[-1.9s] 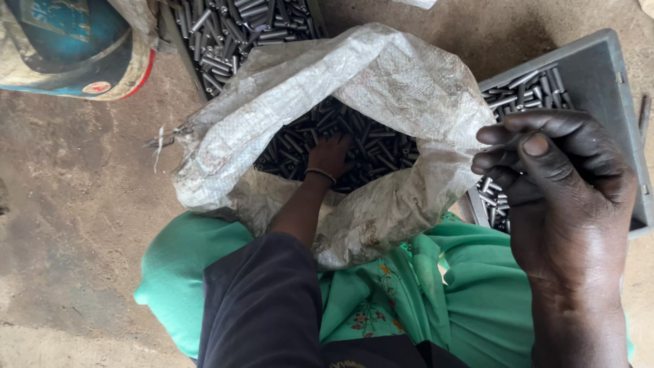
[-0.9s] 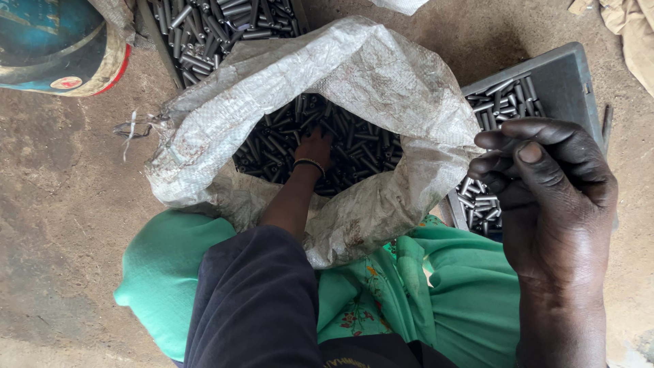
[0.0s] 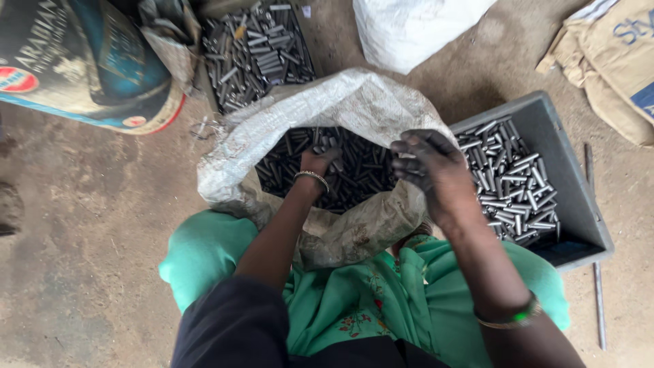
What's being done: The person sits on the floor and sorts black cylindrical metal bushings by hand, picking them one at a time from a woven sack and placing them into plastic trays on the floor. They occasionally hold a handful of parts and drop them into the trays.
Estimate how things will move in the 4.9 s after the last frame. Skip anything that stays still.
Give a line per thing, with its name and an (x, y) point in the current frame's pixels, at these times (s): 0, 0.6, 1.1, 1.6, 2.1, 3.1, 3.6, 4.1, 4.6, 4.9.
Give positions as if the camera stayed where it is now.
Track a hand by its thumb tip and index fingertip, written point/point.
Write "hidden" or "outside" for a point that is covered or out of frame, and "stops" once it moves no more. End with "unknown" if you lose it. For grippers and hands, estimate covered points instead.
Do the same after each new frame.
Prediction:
handful of metal bushings: (329, 151) (355, 166) (351, 150) (346, 145) (350, 148) (344, 142) (362, 164) (362, 167) (368, 162) (371, 159)
left hand: (342, 144)/(337, 142) (350, 139)/(361, 148) (344, 120)/(357, 121) (333, 114)/(341, 112) (344, 119)/(352, 121) (361, 127)/(364, 126) (380, 160)/(381, 153) (379, 158)/(380, 149) (362, 139)/(364, 145) (394, 171)/(362, 149)
right hand: (415, 141)/(409, 136) (379, 148)/(361, 144) (372, 144)/(367, 144) (376, 151)/(378, 146) (376, 153)/(385, 142) (366, 164)/(363, 150) (358, 205)/(358, 123) (354, 199)/(350, 135) (372, 143)/(365, 137) (376, 146)/(363, 140)

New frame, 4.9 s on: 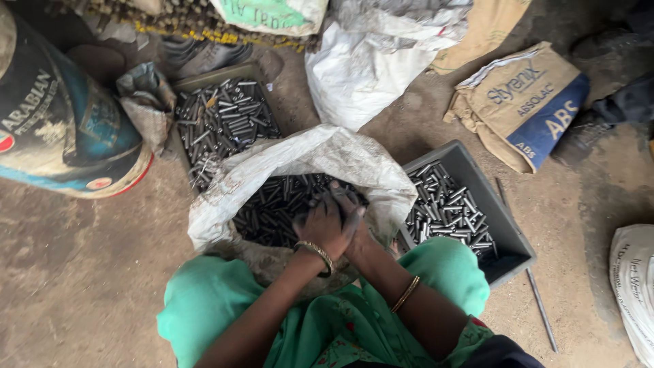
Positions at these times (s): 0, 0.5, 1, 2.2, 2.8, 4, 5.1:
handful of metal bushings: (337, 200) (358, 197) (364, 211) outside outside (573, 317) hidden
left hand: (359, 208)/(328, 193) (289, 166)/(314, 167) (309, 177)/(343, 173) (255, 154)/(257, 152) (255, 158)/(252, 157) (256, 164)/(259, 163) (296, 206)/(286, 179)
right hand: (340, 189)/(328, 185) (350, 189)/(366, 171) (352, 211)/(378, 196) (591, 323)/outside outside (536, 285)/(561, 277) unknown

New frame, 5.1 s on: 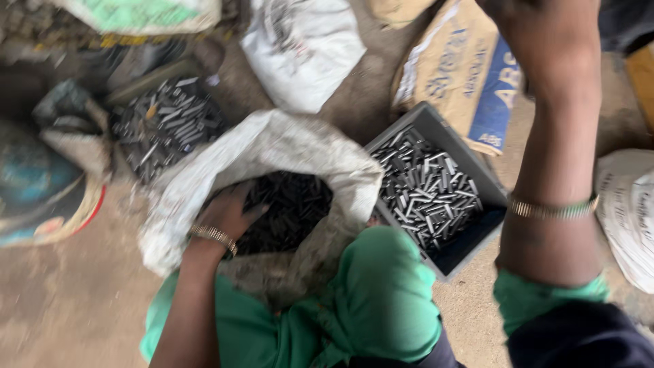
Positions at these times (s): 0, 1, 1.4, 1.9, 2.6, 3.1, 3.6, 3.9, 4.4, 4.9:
handful of metal bushings: hidden hidden hidden hidden hidden hidden hidden (263, 205) (271, 205) (283, 197)
left hand: (265, 208)/(249, 181) (310, 214)/(259, 220) (299, 218)/(255, 218) (304, 222)/(261, 220) (298, 224)/(266, 214) (301, 226)/(272, 211) (288, 219)/(255, 208) (279, 199)/(262, 191) (278, 195)/(273, 184) (291, 197)/(274, 182)

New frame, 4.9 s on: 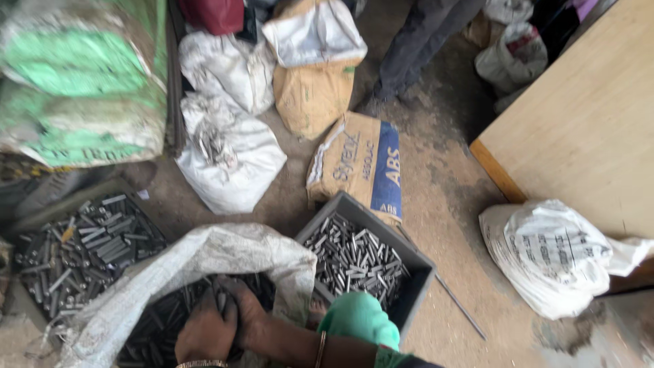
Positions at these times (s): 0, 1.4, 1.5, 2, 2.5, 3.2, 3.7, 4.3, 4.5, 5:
handful of metal bushings: (223, 300) (197, 319) (185, 319) (173, 246) (158, 152) (293, 117) (245, 212) (217, 292) (218, 294) (209, 299)
small bundle of metal bushings: hidden hidden hidden (193, 288) (206, 279) (260, 263) (275, 266) (295, 277) (298, 294) (270, 331)
left hand: (231, 297)/(212, 285) (202, 319)/(200, 301) (189, 313)/(190, 300) (125, 232)/(138, 227) (161, 123)/(180, 126) (307, 90)/(313, 94) (256, 184)/(258, 186) (218, 272)/(229, 271) (213, 267)/(221, 269) (207, 278)/(215, 274)
right hand: (220, 277)/(215, 287) (213, 293)/(207, 299) (206, 294)/(203, 291) (184, 284)/(192, 270) (193, 271)/(204, 255) (250, 256)/(258, 241) (267, 258)/(272, 246) (283, 275)/(288, 263) (285, 294)/(288, 279) (256, 343)/(258, 319)

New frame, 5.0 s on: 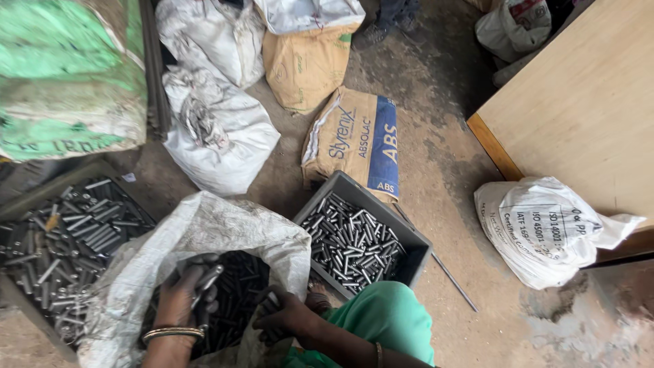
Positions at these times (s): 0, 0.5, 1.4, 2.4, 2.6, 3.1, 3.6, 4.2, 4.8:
handful of metal bushings: (206, 286) (205, 291) (203, 295) (182, 297) stops
small bundle of metal bushings: (270, 314) (253, 322) (251, 331) (236, 323) (232, 321) (228, 322) stops
left hand: (203, 266)/(212, 260) (203, 273)/(212, 265) (202, 279)/(213, 271) (179, 283)/(188, 275) (174, 283)/(183, 275) (172, 286)/(179, 279) (173, 286)/(181, 280) (173, 288)/(180, 279) (178, 294)/(185, 289)
right hand: (257, 326)/(257, 302) (242, 339)/(244, 316) (243, 347)/(241, 325) (227, 347)/(225, 322) (226, 345)/(223, 322) (223, 345)/(218, 320) stops

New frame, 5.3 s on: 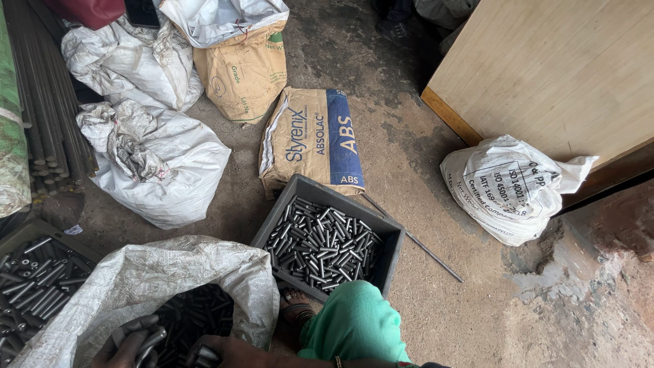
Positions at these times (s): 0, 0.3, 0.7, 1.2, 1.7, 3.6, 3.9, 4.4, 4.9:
handful of metal bushings: (148, 343) (150, 345) (156, 346) (157, 356) (151, 354) hidden (127, 352) (126, 348) outside
small bundle of metal bushings: (205, 357) (207, 359) (210, 364) outside outside outside outside (188, 354) (190, 348)
left hand: (145, 336)/(151, 326) (144, 337)/(153, 332) (150, 337)/(158, 325) (154, 342)/(165, 329) (146, 341)/(157, 327) unknown
right hand: outside/(193, 356) outside/(195, 356) outside outside outside outside/(163, 367) outside outside/(178, 365) (179, 361)/(173, 338)

